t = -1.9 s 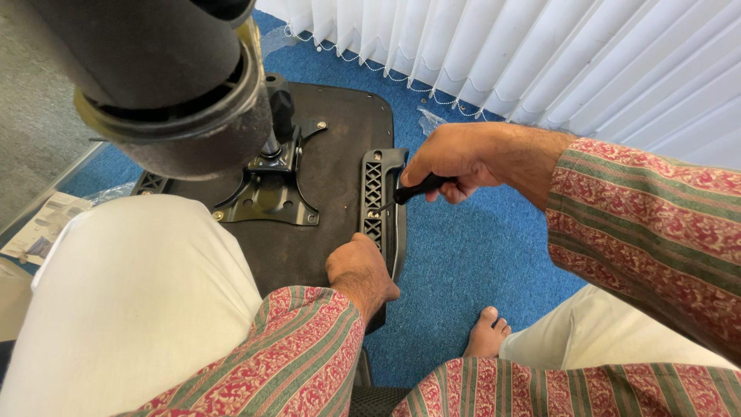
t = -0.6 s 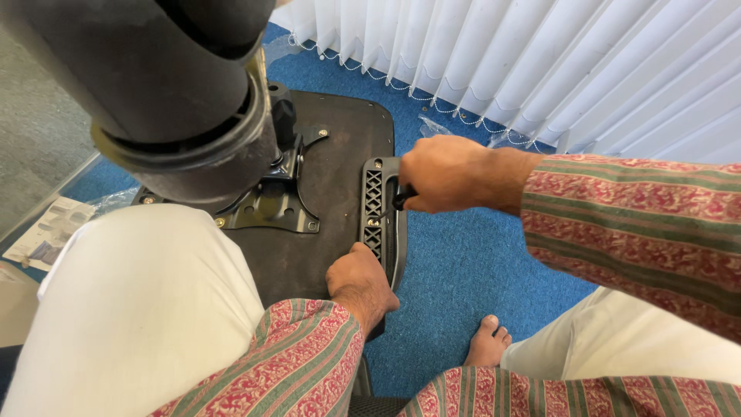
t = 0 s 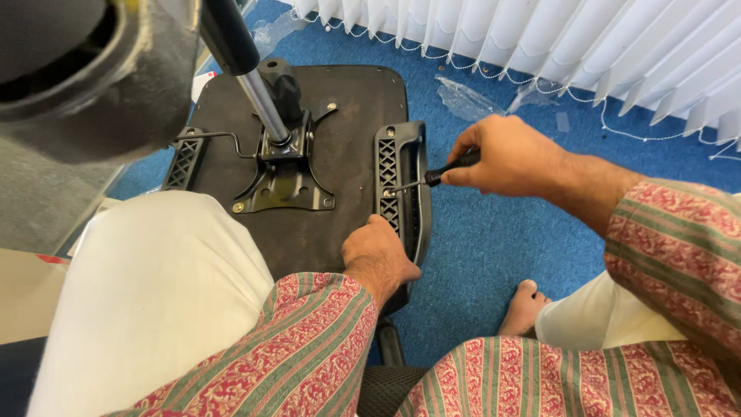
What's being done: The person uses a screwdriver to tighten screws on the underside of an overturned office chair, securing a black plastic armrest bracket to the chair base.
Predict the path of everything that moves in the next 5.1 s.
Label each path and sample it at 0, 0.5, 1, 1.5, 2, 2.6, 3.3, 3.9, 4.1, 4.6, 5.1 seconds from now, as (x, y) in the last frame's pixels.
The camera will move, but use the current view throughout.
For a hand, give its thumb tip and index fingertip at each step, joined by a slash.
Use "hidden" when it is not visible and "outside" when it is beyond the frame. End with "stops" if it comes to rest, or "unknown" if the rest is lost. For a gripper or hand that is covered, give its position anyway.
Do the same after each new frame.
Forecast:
black-handled screwdriver: (440, 174) (431, 152) (422, 143) (416, 143) (413, 142) (411, 142) (405, 145) (404, 138) (396, 143) (356, 158) (358, 172)
left hand: (416, 273)/(371, 236) (413, 275)/(372, 238) (414, 273)/(371, 238) (410, 272)/(369, 240) (411, 271)/(369, 238) (411, 272)/(369, 237) (414, 273)/(370, 237) (402, 207)/(370, 187) (396, 169)/(370, 122) (350, 138)/(335, 125) (349, 151)/(329, 142)
right hand: (449, 180)/(456, 165) (437, 136)/(446, 121) (427, 126)/(438, 107) (414, 144)/(411, 122) (409, 148)/(406, 124) (407, 152)/(417, 125) (407, 160)/(393, 137) (408, 149)/(406, 115) (401, 165)/(390, 138) (411, 176)/(416, 156) (397, 252)/(402, 251)

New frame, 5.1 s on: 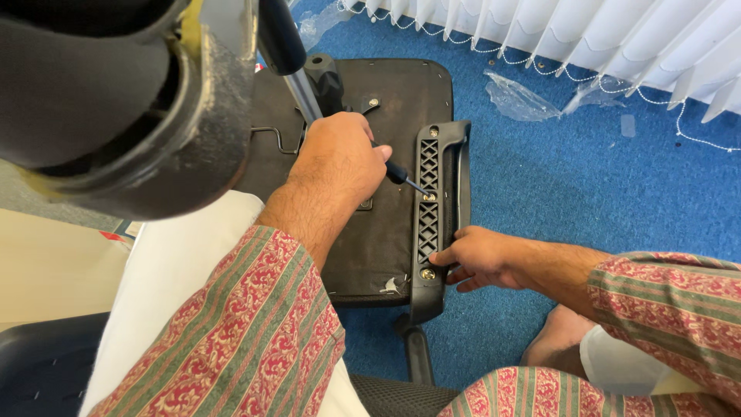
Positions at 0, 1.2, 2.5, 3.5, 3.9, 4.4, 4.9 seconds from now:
black-handled screwdriver: (395, 173) (394, 178) (467, 138) (467, 143) (461, 148) (459, 160) (456, 163)
left hand: (386, 152)/(366, 141) (384, 160)/(356, 155) (445, 293)/(399, 266) (447, 292)/(406, 265) (453, 292)/(410, 274) (446, 284)/(403, 259) (445, 285)/(404, 258)
right hand: (431, 255)/(436, 253) (432, 236)/(453, 219) (464, 128)/(469, 128) (466, 145)/(471, 130) (457, 119)/(478, 134) (442, 139)/(487, 156) (449, 148)/(471, 153)

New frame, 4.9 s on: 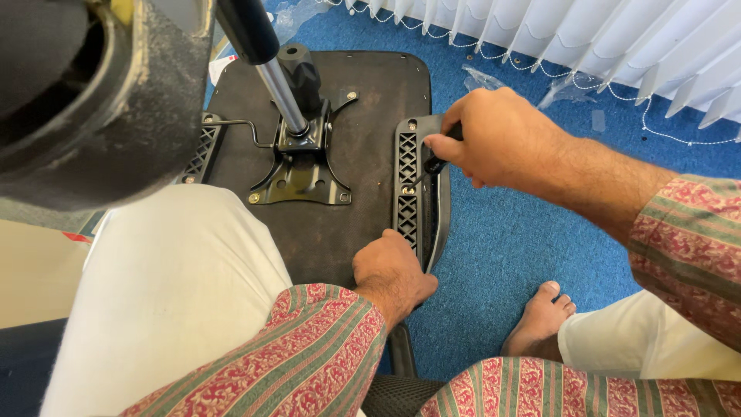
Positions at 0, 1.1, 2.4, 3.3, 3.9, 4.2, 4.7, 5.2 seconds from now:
black-handled screwdriver: (438, 160) (453, 158) (457, 169) (452, 162) (447, 163) (445, 164) (447, 169) (451, 171)
right hand: (431, 145)/(452, 151) (447, 137)/(477, 160) (481, 186)/(463, 170) (458, 152)/(489, 165) (455, 153)/(489, 164) (451, 154)/(485, 165) (452, 159)/(489, 172) (448, 159)/(473, 175)

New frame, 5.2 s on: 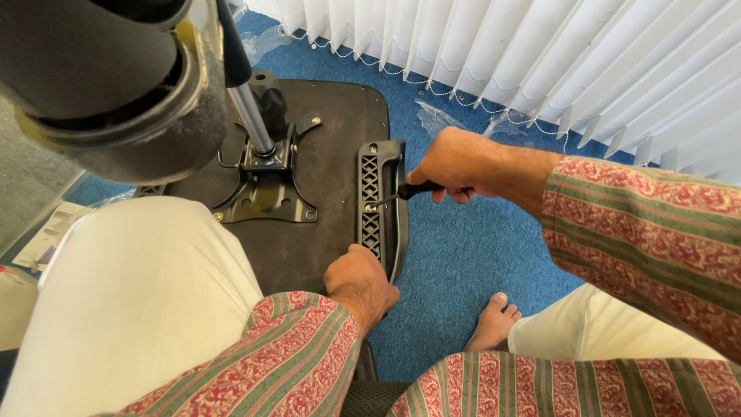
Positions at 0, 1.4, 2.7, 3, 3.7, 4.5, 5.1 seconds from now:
black-handled screwdriver: (413, 190) (404, 184) (398, 196) (419, 203) (422, 202) (415, 215) (412, 238)
left hand: (389, 291)/(354, 272) (388, 292)/(350, 262) (389, 294)/(353, 262) (389, 293)/(353, 264) (403, 263)/(355, 219) (396, 295)/(354, 242) (388, 311)/(346, 252)
right hand: (411, 180)/(432, 194) (403, 179)/(430, 183) (407, 191)/(418, 198) (433, 203)/(445, 211) (422, 220)/(437, 228) (393, 232)/(401, 236) (394, 231)/(390, 242)

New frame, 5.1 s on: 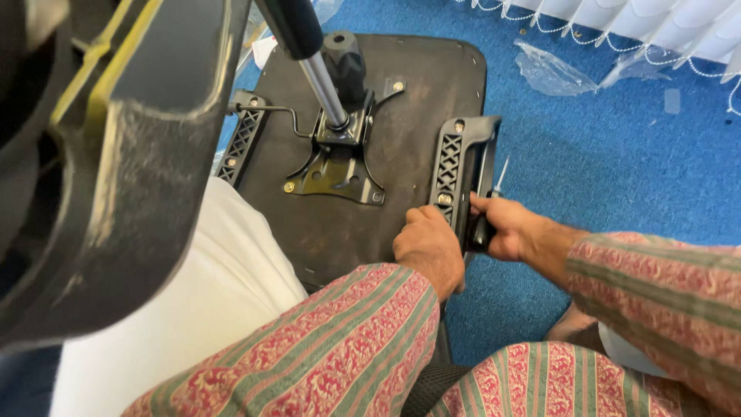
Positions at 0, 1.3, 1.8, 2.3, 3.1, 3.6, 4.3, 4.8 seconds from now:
black-handled screwdriver: (491, 203) (534, 125) (524, 104) (511, 106) (508, 105) (507, 110) stops
left hand: (460, 286)/(416, 219) (463, 237)/(420, 195) (461, 247)/(417, 192) (463, 248)/(417, 193) (461, 223)/(420, 188) (466, 228)/(419, 192) (464, 245)/(416, 190) (463, 249)/(413, 190)
right hand: (470, 194)/(465, 207) (536, 126)/(548, 115) (524, 100)/(535, 94) (512, 99)/(527, 93) (509, 96)/(524, 93) (509, 102)/(526, 95) (499, 90)/(554, 118) (515, 105)/(535, 95)

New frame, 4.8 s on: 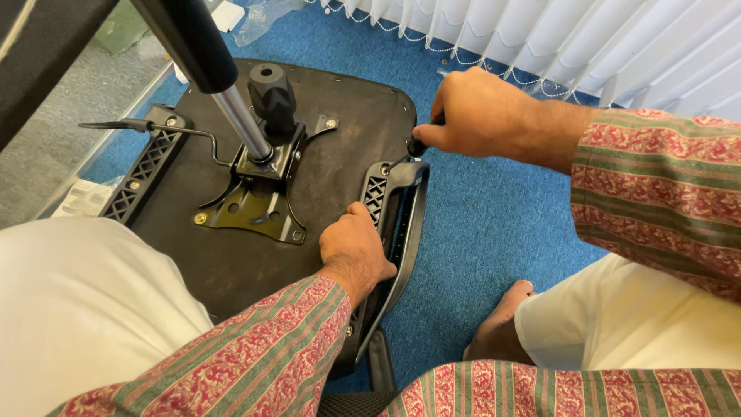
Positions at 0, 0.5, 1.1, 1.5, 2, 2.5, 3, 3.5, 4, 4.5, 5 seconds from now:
right hand: (426, 136)/(444, 126) (418, 156)/(432, 138) (422, 114)/(443, 137) (403, 108)/(426, 126) (419, 135)/(420, 128) (419, 144)/(415, 132) (423, 114)/(430, 126) (409, 123)/(432, 145) (409, 137)/(421, 124) (431, 154)/(434, 138) (428, 131)/(429, 139)

